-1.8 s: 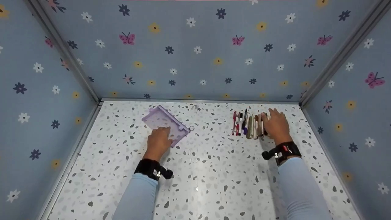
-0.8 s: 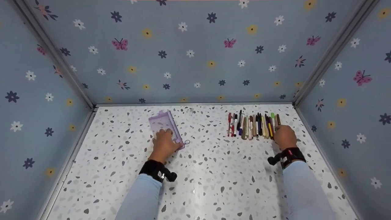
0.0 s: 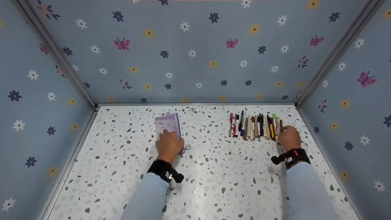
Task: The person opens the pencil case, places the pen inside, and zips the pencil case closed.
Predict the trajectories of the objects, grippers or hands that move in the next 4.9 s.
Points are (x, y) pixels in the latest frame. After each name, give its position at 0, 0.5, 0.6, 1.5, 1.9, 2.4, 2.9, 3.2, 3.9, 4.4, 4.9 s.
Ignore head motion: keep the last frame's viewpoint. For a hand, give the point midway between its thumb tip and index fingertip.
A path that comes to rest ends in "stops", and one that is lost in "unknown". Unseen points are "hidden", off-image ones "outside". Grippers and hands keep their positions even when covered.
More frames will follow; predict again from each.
purple mesh pencil case: (169, 130) (182, 128) (184, 128) (184, 129) stops
brown pen: (282, 127) (280, 120) (276, 117) (220, 112) (196, 117) (188, 124) hidden hidden hidden hidden hidden
right hand: (277, 128) (273, 118) (269, 115) (215, 111) (190, 116) (182, 122) (205, 116) (232, 112) (275, 122) (272, 132) (272, 129)

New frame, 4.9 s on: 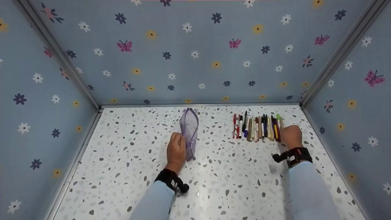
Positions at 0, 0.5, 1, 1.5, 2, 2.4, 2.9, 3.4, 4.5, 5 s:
cream pen: (282, 126) (279, 120) (260, 110) (223, 109) (194, 117) (189, 125) hidden hidden hidden hidden
right hand: (277, 130) (273, 117) (253, 108) (218, 107) (189, 116) (186, 122) (213, 114) (249, 113) (275, 132) (275, 132)

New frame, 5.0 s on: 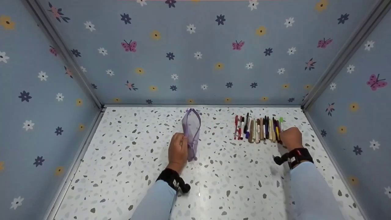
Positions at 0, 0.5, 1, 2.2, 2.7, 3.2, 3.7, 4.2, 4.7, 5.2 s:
white pen with green cap: (282, 126) (270, 118) (241, 109) (192, 130) stops
right hand: (277, 134) (264, 116) (234, 113) (188, 127) (207, 119) (242, 115) (271, 121) (273, 132) (272, 134) (274, 124)

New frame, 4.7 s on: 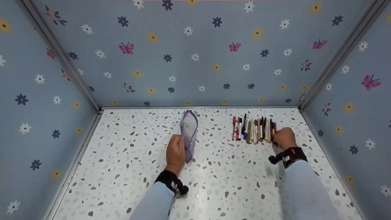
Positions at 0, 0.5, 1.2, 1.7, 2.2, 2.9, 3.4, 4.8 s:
maroon pen: (275, 131) (275, 129) (244, 114) (214, 116) (196, 118) (190, 134) stops
right hand: (270, 134) (271, 124) (238, 112) (208, 113) (190, 117) (184, 128) (199, 119) (268, 127)

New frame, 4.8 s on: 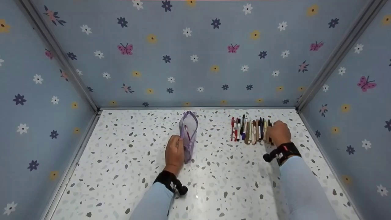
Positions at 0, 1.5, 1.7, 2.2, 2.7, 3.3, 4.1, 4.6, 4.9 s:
yellow and black pen: (270, 129) (264, 124) (254, 118) (219, 116) (198, 120) (190, 130) stops
right hand: (266, 127) (259, 117) (249, 114) (214, 113) (193, 117) (187, 127) (237, 120) (269, 125) (270, 129)

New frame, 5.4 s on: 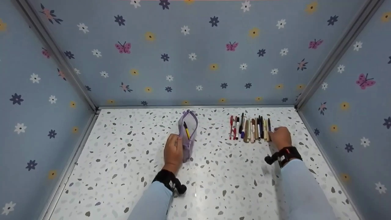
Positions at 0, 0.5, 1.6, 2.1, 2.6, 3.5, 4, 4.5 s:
dark blue pen: (269, 128) (269, 128) (268, 125) (246, 117) (214, 115) (191, 125) hidden hidden
right hand: (267, 128) (263, 132) (263, 125) (241, 112) (209, 112) (187, 126) (216, 118) (247, 120)

